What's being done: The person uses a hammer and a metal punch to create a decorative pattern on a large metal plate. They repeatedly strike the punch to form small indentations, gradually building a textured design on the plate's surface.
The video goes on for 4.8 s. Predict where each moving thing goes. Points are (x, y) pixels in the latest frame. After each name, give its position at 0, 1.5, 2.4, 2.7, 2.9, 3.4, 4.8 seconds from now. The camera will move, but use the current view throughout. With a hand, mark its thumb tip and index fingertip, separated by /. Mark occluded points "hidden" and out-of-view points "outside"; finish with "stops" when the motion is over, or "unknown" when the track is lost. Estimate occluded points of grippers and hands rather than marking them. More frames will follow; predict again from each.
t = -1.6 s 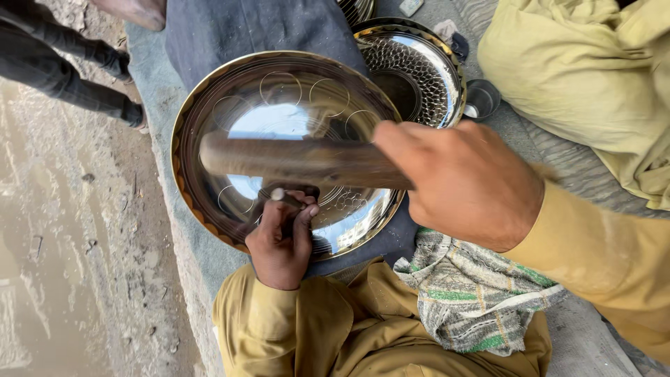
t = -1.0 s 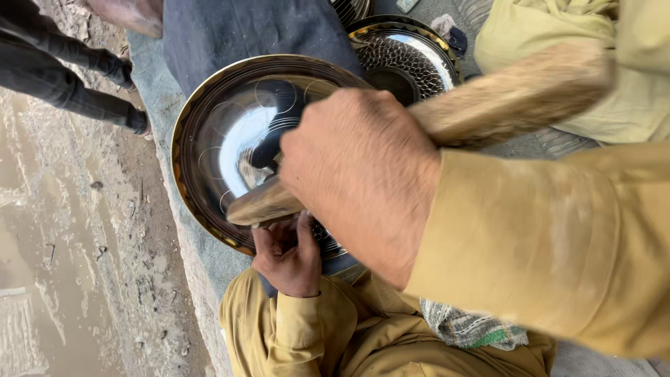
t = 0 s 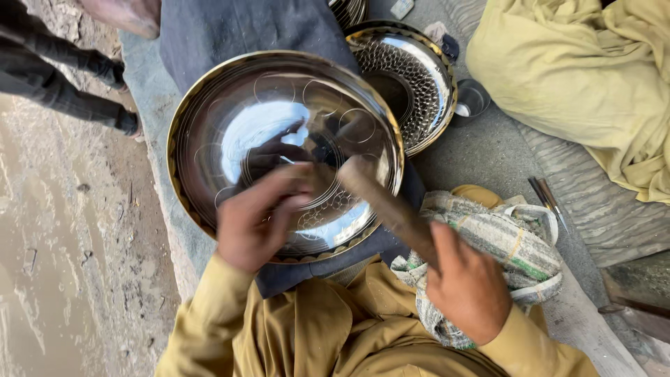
wooden stick mallet: (396, 215) (363, 135) (432, 156) (456, 139) (465, 130) (419, 201) (362, 160)
small metal punch: (293, 183) (223, 250) (335, 172) (338, 172) (339, 174) (350, 188) hidden
large shiny metal plate with gold rim: (286, 156) (277, 166) (260, 161) stops
left hand: (303, 198)/(302, 164) (255, 263)/(245, 254) (337, 197)/(337, 157) (335, 194)/(339, 158) (341, 200)/(340, 162) (341, 206)/(361, 177) (320, 191)/(309, 175)
right hand: (429, 265)/(427, 229) (382, 182)/(391, 143) (466, 202)/(474, 164) (462, 185)/(491, 154) (464, 183)/(491, 151) (452, 245)/(450, 205) (447, 168)/(429, 145)

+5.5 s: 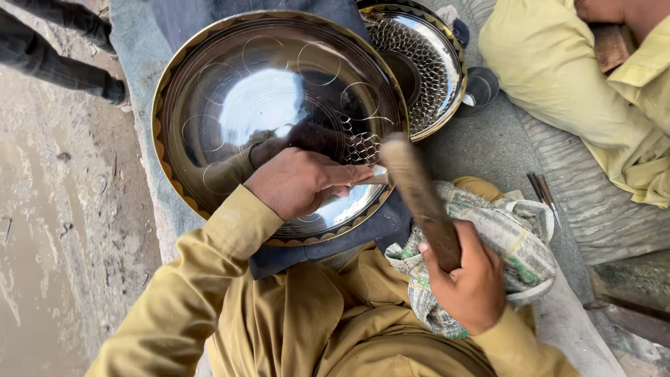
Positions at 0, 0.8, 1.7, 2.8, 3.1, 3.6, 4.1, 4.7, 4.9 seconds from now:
wooden stick mallet: (424, 207) (405, 166) (420, 186) (401, 169) (351, 158) (377, 163) (410, 203) (390, 181) (366, 163)
small metal punch: (366, 178) hidden (339, 174) (321, 168) (287, 182) (311, 177) (337, 170) (311, 174) (302, 175)
left hand: (345, 197)/(372, 175) (325, 180)/(324, 150) (333, 186)/(343, 161) (316, 187)/(321, 158) (306, 185)/(293, 173) (312, 192)/(310, 170) (331, 202)/(348, 172) (315, 190)/(315, 164) (305, 186)/(298, 163)
right hand: (424, 249)/(440, 233) (458, 196)/(456, 171) (460, 228)/(460, 198) (448, 214)/(450, 182) (428, 177)/(408, 142) (447, 201)/(436, 160) (416, 254)/(429, 236) (434, 219)/(429, 192) (435, 198)/(413, 161)

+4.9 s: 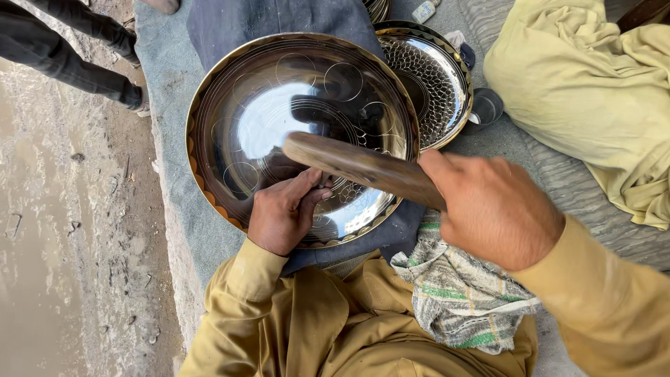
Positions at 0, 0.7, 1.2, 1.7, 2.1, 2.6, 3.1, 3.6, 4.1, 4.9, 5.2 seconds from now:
wooden stick mallet: (382, 173) (329, 165) (405, 188) (434, 179) (403, 172) (320, 170) (393, 164) (421, 217) (413, 175) (395, 195) (427, 215)
small metal punch: (319, 180) (323, 184) (325, 187) (333, 180) (329, 176) (336, 180) (344, 185) (362, 199) (292, 186) (323, 193) (341, 201)
left hand: (321, 191)/(317, 169) (308, 198)/(281, 181) (327, 202)/(323, 186) (325, 200)/(330, 172) (322, 195)/(326, 168) (305, 200)/(290, 189) (338, 205)/(348, 174) (337, 213)/(363, 195) (310, 203)/(292, 183) (321, 204)/(324, 179) (330, 212)/(341, 187)
right hand: (447, 210)/(428, 173) (375, 178)/(356, 146) (453, 222)/(453, 198) (444, 234)/(458, 208) (438, 217)/(439, 190) (329, 164)/(328, 140) (432, 211)/(435, 179) (419, 266)/(432, 245) (416, 229)/(436, 196) (448, 237)/(435, 200) (427, 255)/(441, 235)

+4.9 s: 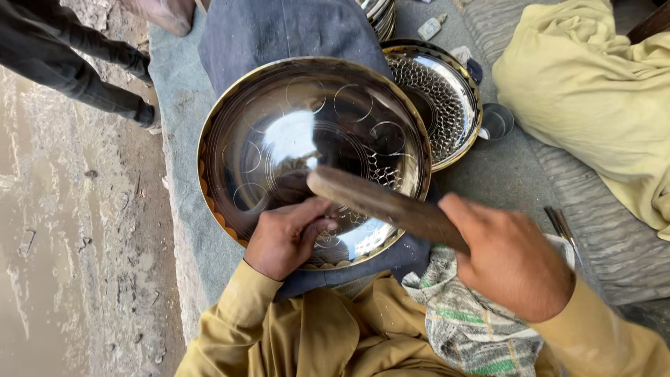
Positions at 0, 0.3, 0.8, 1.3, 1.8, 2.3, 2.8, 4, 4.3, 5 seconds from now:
wooden stick mallet: (403, 212) (436, 230) (444, 217) (422, 253) (431, 210) (378, 185) (349, 194) (377, 188) (431, 212) (404, 173)
small metal punch: (331, 210) (349, 218) (358, 215) (368, 229) (330, 203) (312, 204) hidden (315, 207) (344, 217) (309, 206)
left hand: (330, 222)/(332, 197) (339, 230)/(349, 204) (347, 235)/(361, 205) (341, 237)/(369, 221) (325, 227)/(325, 195) (322, 222)/(316, 202) (305, 223)/(285, 218) (325, 220)/(318, 204) (342, 228)/(349, 204) (320, 223)/(308, 201)
right hand: (459, 252)/(444, 215) (438, 270)/(451, 250) (439, 272)/(458, 246) (417, 297)/(437, 282) (441, 261)/(455, 234) (440, 214)/(431, 185) (364, 196)/(350, 176) (444, 214)/(426, 181) (452, 261)/(465, 243) (434, 219)/(439, 185)

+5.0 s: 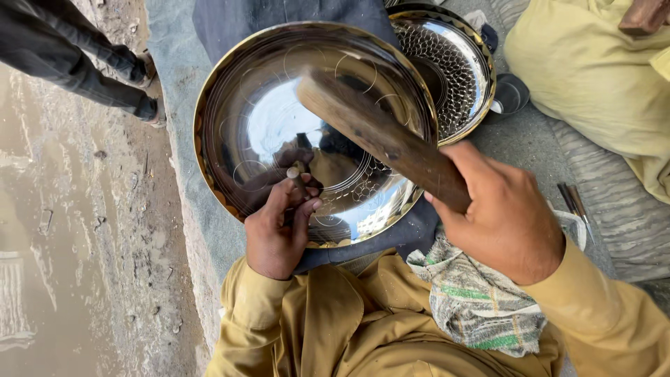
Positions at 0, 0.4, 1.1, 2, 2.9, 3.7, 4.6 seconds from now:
wooden stick mallet: (396, 145) (363, 166) (309, 156) (398, 183) (462, 189) (423, 151) (422, 224)
small metal punch: (299, 183) (288, 194) (269, 213) (310, 195) (290, 180) hidden (359, 193)
left hand: (312, 201)/(298, 178) (303, 201)/(286, 192) (301, 208)/(276, 207) (327, 203)/(323, 184) (313, 199)/(303, 187) (319, 204)/(300, 201) (349, 213)/(365, 186)
right hand: (428, 192)/(434, 156) (397, 165)/(357, 139) (314, 165)/(318, 137) (459, 209)/(433, 170) (438, 233)/(467, 226) (399, 161)/(393, 142) (434, 261)/(450, 249)

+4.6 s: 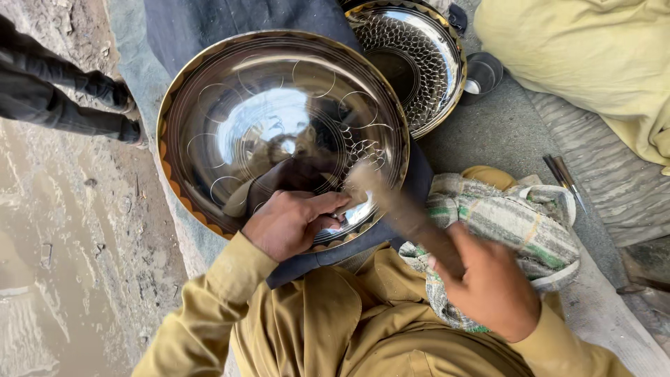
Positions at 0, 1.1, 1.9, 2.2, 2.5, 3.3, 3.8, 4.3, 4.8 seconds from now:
wooden stick mallet: (414, 225) (416, 225) (436, 229) (400, 190) (368, 142) (357, 168) (413, 218) (479, 217) (396, 189)
small metal punch: (345, 203) (349, 214) (356, 217) (327, 201) (285, 213) (300, 205) (342, 206) (362, 214) (328, 198)
left hand: (338, 224)/(350, 195) (334, 230)/(357, 204) (338, 231)/(358, 208) (322, 223)/(326, 193) (310, 218)/(291, 212) (316, 218)/(305, 203) (338, 224)/(344, 196) (332, 227)/(366, 203) (325, 218)/(326, 188)
right hand: (430, 262)/(445, 248) (425, 269)/(439, 256) (432, 265)/(444, 245) (439, 230)/(440, 200) (424, 182)/(420, 143) (435, 173)/(408, 145) (441, 254)/(446, 230) (447, 250)/(473, 243) (441, 227)/(437, 203)

